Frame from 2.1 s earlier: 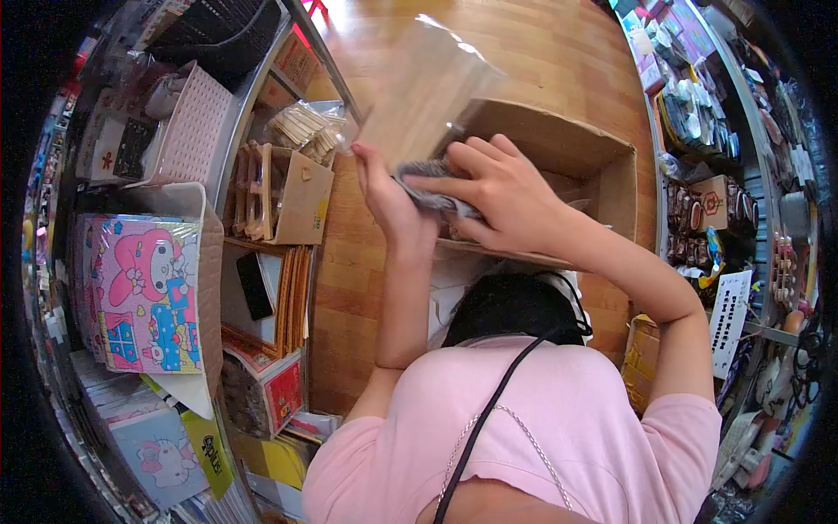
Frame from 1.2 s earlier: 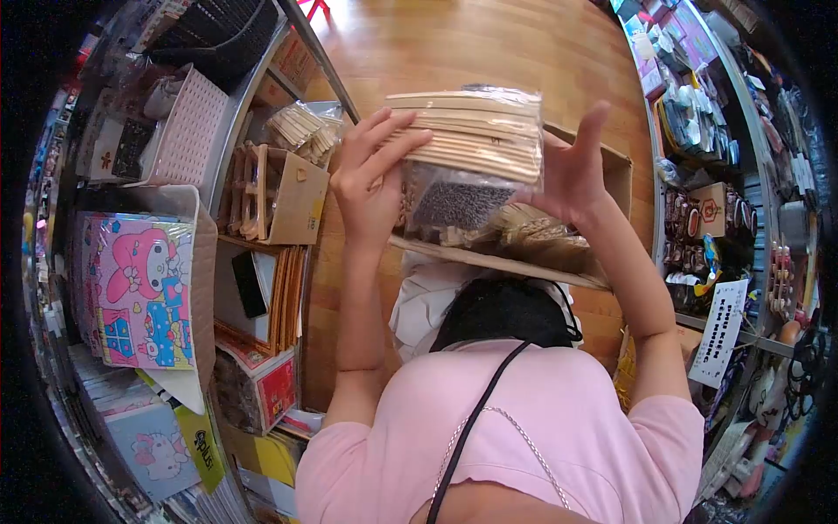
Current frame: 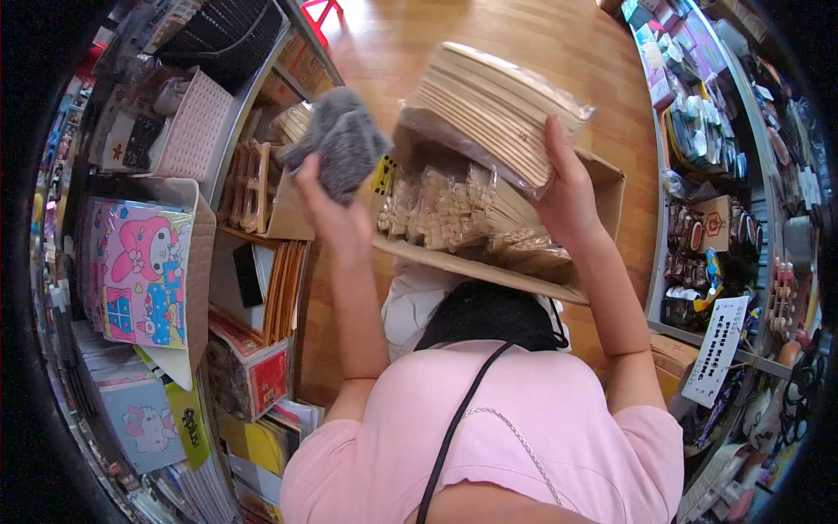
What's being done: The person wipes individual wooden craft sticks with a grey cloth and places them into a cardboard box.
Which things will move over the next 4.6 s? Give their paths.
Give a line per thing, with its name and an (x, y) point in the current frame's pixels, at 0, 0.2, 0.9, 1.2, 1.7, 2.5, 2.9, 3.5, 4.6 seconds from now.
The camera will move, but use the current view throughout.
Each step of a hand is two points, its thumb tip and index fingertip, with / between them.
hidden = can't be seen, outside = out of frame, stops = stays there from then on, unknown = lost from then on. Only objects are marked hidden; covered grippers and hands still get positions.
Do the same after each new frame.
grey cloth: (340, 141) (406, 135) (464, 116) (486, 116) (475, 134) (405, 84) (471, 114) (426, 82) (405, 91)
plastic pack of wooden sticks: (495, 115) (505, 104) (494, 122) (438, 98) (412, 121) (426, 176) (393, 128) (425, 136) (415, 175)
left hand: (322, 155)/(324, 141) (397, 154)/(380, 105) (473, 108)/(453, 75) (519, 136)/(522, 88) (511, 151)/(523, 100) (444, 95)/(436, 62) (507, 134)/(496, 84) (469, 103)/(448, 53) (444, 98)/(435, 65)
right hand: (550, 116)/(506, 111) (541, 124)/(508, 115) (531, 147)/(491, 130) (533, 138)/(491, 126) (522, 130)/(484, 123) (492, 148)/(456, 143) (525, 152)/(482, 133) (519, 153)/(480, 134) (498, 154)/(461, 146)

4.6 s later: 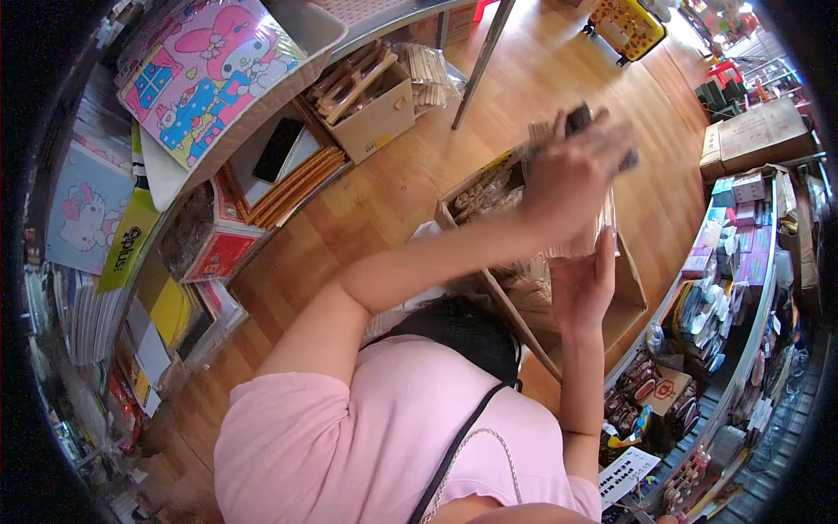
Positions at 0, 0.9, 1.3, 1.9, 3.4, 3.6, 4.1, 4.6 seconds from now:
grey cloth: (596, 135) (299, 230) (284, 213) (256, 179) (419, 192) (415, 193) (406, 171) (397, 160)
plastic pack of wooden sticks: (579, 203) (313, 170) (293, 164) (244, 160) (256, 152) stops
plastic pack of wooden sticks: hidden hidden hidden hidden (518, 235) (518, 240) (611, 191) (613, 143)
left hand: (616, 166)/(630, 140) (283, 191)/(294, 186) (269, 176)/(281, 181) (237, 168)/(256, 160) (437, 171)/(441, 169) (430, 168)/(435, 166) (411, 140)/(420, 133) (382, 118)/(402, 114)
right hand: (614, 231)/(584, 201) (524, 228)/(495, 210) (532, 226)/(506, 212) (536, 224)/(511, 211) (519, 241)/(534, 229) (535, 242)/(548, 230) (665, 195)/(661, 189) (646, 199)/(630, 190)

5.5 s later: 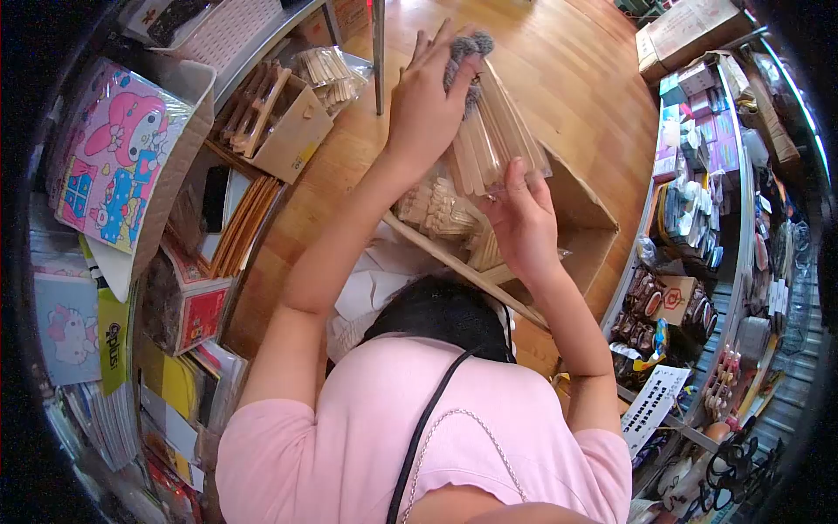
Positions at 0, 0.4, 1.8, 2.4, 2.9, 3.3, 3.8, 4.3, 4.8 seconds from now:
grey cloth: (466, 63) (527, 122) (491, 135) (477, 138) (458, 108) (424, 65) (476, 90) (479, 84) (514, 103)
plastic pack of wooden sticks: (491, 131) (487, 82) (478, 106) (477, 106) (480, 137) (470, 151) (493, 133) (496, 127) (500, 125)
left hand: (487, 72)/(481, 36) (534, 137)/(531, 91) (490, 149)/(482, 104) (497, 160)/(493, 109) (478, 134)/(470, 85) (442, 81)/(425, 49) (487, 111)/(489, 64) (485, 115)/(479, 75) (517, 108)/(530, 56)
right hand: (519, 162)/(495, 153) (539, 150)/(514, 130) (530, 141)/(512, 136) (535, 146)/(513, 138) (522, 152)/(502, 160) (518, 156)/(495, 164) (550, 151)/(500, 135) (546, 150)/(497, 146) (545, 151)/(491, 150)

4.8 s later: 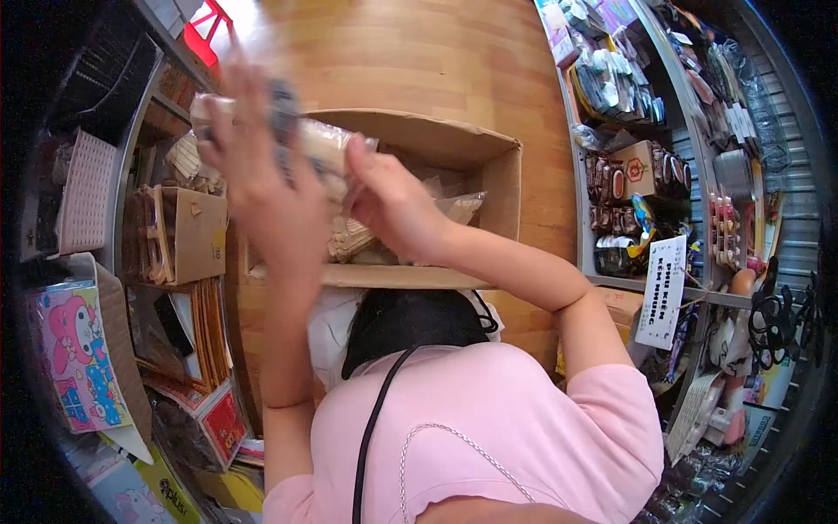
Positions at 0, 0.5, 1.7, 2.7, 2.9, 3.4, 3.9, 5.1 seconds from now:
grey cloth: (281, 124) (331, 145) (210, 223) (376, 92) (373, 113) (420, 146) (285, 273) (205, 165)
plastic pack of wooden sticks: (299, 147) (268, 127) (294, 200) (333, 182) (317, 221) (308, 297) (173, 266) (201, 177)
left hand: (292, 125)/(262, 69) (344, 154)/(318, 96) (182, 181)/(203, 190) (227, 228)/(301, 236) (255, 252)/(359, 280) (251, 362)/(271, 276) (171, 322)/(167, 272) (164, 201)/(187, 153)
right hand: (357, 138)/(311, 173) (371, 113)/(309, 141) (357, 133)/(331, 162) (437, 121)/(399, 109) (427, 153)/(398, 132) (436, 210)/(420, 164) (286, 280)/(289, 244) (196, 163)/(197, 117)

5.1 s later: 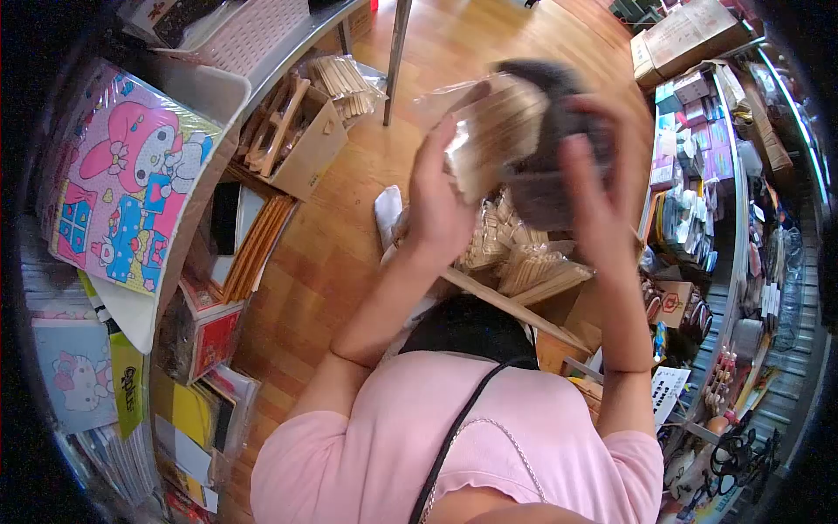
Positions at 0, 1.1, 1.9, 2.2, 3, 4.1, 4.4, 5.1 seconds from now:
grey cloth: (557, 147) (436, 91) (427, 100) (483, 87) (443, 63) (558, 153) (582, 188) (633, 257)
plastic pack of wooden sticks: (491, 131) (481, 98) (477, 94) (462, 134) (450, 127) (207, 245) (194, 241) (207, 245)
left hand: (437, 115)/(480, 98) (408, 120)/(455, 96) (392, 113)/(433, 88) (405, 131)/(433, 115) (383, 130)/(421, 101) (186, 276)/(186, 257) (185, 254)/(176, 248) (241, 218)/(228, 224)
right hand: (561, 142)/(572, 109) (465, 126)/(452, 89) (449, 141)/(440, 96) (487, 73)/(477, 51) (472, 91)/(453, 59) (581, 113)/(576, 96) (621, 150)/(617, 126) (672, 235)/(671, 214)

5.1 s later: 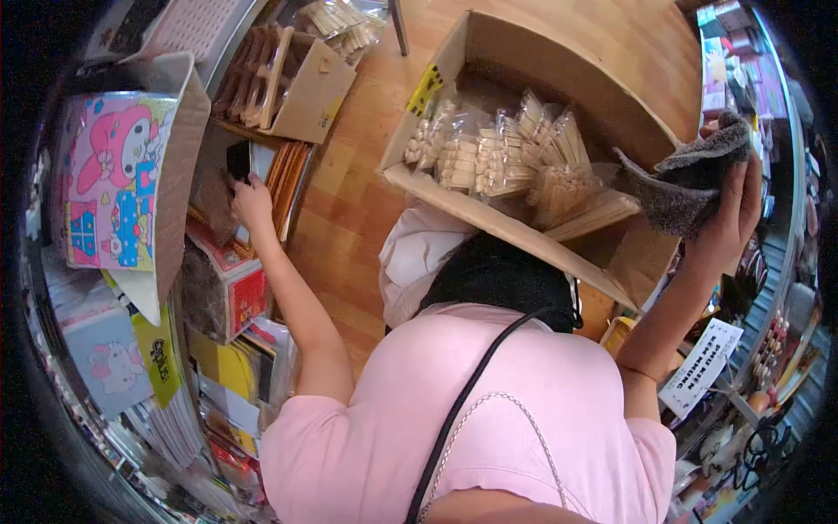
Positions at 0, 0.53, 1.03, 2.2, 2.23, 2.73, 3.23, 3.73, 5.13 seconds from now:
grey cloth: (687, 181) (710, 229) (702, 229) (677, 219) (677, 217) (676, 219) (674, 221) (675, 219) outside
plastic pack of wooden sticks: (566, 194) (566, 194) (600, 205) (555, 99) (574, 102) (531, 89) (515, 89) (503, 83) (474, 26)
left hand: (250, 175)/(240, 183) (605, 159)/(602, 139) (574, 216)/(576, 193) (535, 110)/(519, 58) (541, 119)/(530, 64) (491, 103)/(478, 64) (479, 77)/(469, 70) (430, 60)/(444, 51) (384, 29)/(464, 4)
right hand: (736, 157)/(732, 130) (760, 222)/(758, 197) (751, 226)/(752, 199) (724, 205)/(720, 179) (725, 205)/(722, 178) (722, 204)/(716, 177) (719, 205)/(716, 178) (720, 204)/(713, 178) (434, 17)/outside

